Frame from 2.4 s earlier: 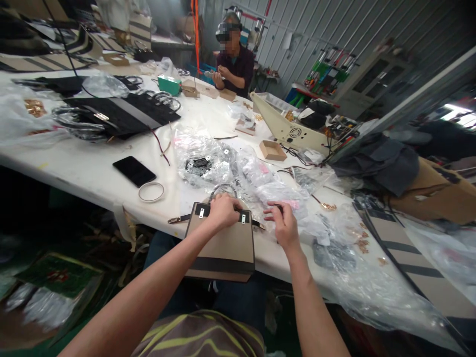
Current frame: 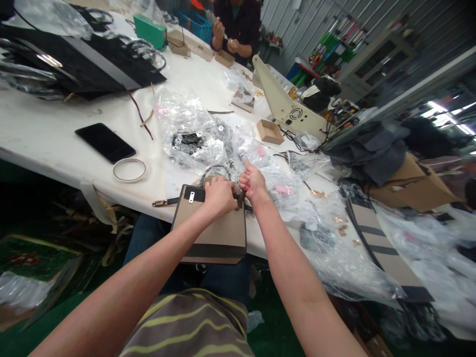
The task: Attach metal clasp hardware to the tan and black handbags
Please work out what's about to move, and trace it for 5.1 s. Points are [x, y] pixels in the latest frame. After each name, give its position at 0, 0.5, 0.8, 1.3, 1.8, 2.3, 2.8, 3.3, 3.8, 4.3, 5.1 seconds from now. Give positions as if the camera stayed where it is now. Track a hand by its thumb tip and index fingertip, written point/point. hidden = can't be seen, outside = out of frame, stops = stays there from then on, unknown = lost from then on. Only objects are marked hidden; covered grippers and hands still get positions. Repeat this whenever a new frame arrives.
tan and black handbag: [212, 228] [214, 229] [213, 230] [213, 229] [214, 230] [209, 230] [209, 230] [201, 231] [195, 229] [198, 231] [195, 234]
long dark metal hand tool: [246, 188] [256, 195] [254, 190] [249, 181] [256, 193] [253, 197] [246, 196] [205, 187] [199, 185] [205, 187] [196, 186]
left hand: [234, 201]/[235, 197] [235, 201]/[236, 198] [235, 201]/[236, 198] [234, 202]/[236, 198] [235, 201]/[236, 199] [226, 194]/[235, 192] [182, 192]/[184, 184] [185, 196]/[192, 194] [188, 197]/[187, 199] [186, 199]/[191, 199] [186, 199]/[193, 197]
right hand: [250, 151]/[254, 174] [260, 167]/[255, 193] [253, 163]/[253, 189] [245, 152]/[250, 177] [261, 166]/[256, 191] [255, 173]/[249, 197] [248, 164]/[244, 194] [200, 157]/[201, 186] [194, 157]/[196, 185] [208, 150]/[210, 182] [189, 152]/[195, 183]

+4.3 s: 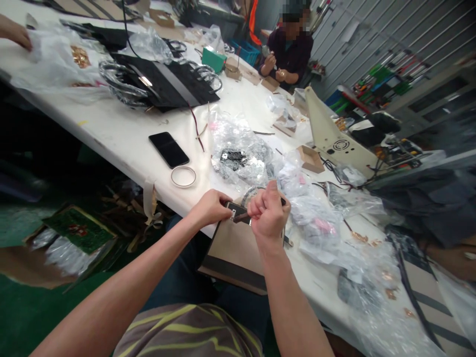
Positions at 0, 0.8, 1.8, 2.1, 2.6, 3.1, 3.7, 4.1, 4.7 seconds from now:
tan and black handbag: [238, 249] [235, 249] [235, 249] [234, 251] [245, 249] [245, 248] [250, 248] [254, 251] [249, 253]
long dark metal hand tool: [259, 210] [251, 213] [246, 211] [244, 211] [298, 225] [305, 222] [306, 232] stops
left hand: [231, 214]/[233, 215] [232, 215]/[235, 213] [231, 213]/[233, 214] [230, 214]/[232, 216] [232, 212]/[234, 203] [235, 213]/[234, 209] [234, 214]/[235, 209] [155, 205]/[155, 199] [137, 223]/[131, 218]
right hand: [274, 178]/[266, 206] [257, 178]/[251, 205] unknown

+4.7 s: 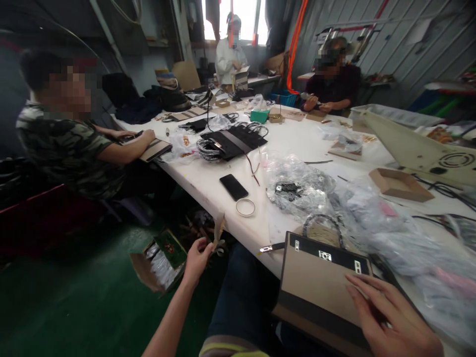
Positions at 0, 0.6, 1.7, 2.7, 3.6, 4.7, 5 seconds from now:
long beige tape strip: [217, 233] [216, 237] [301, 264] [309, 247] [309, 248] [267, 234] [279, 264]
left hand: [215, 242]/[209, 238] [226, 210]/[225, 221] [318, 268]/[311, 271] [325, 245]/[310, 249] [319, 245]/[310, 250] [308, 256]/[277, 217] [311, 281]/[302, 294]
right hand: [350, 293]/[345, 278] [329, 282]/[318, 269] [341, 266]/[340, 269] [341, 253]/[349, 241] [336, 254]/[338, 251] [320, 264]/[322, 248] [344, 276]/[334, 266]

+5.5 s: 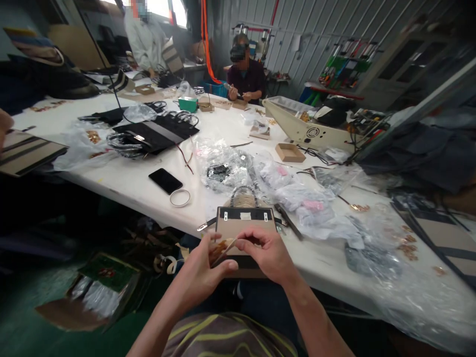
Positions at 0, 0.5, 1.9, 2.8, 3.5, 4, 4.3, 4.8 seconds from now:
long beige tape strip: [222, 250] [188, 264] [184, 268] [201, 267] [210, 274] [202, 274] [197, 273] [195, 273]
left hand: [233, 262]/[225, 242] [233, 235]/[232, 256] [229, 226]/[232, 238] [262, 257]/[255, 230] [279, 242]/[278, 239] [271, 223]/[277, 234] [271, 224]/[277, 233] [269, 224]/[279, 230]
right hand: [234, 241]/[235, 243] [234, 221]/[233, 226] [225, 217]/[225, 225] [262, 243]/[261, 246] [280, 232]/[279, 237] [271, 213]/[270, 218] [269, 212]/[268, 217] [271, 212]/[267, 207]

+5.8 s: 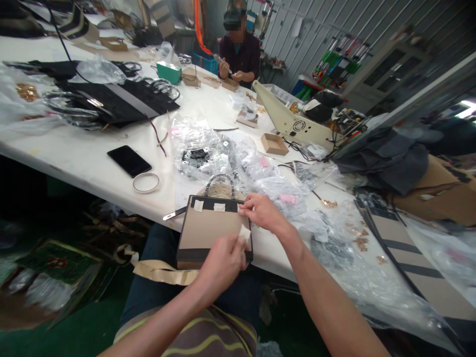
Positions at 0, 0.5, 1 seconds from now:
long beige tape strip: [167, 273] [141, 218] [163, 203]
left hand: [246, 237]/[247, 252] [151, 214]/[150, 223] [177, 202]/[169, 216]
right hand: [238, 209]/[240, 212] [242, 213]/[251, 215] [242, 216]/[247, 222]

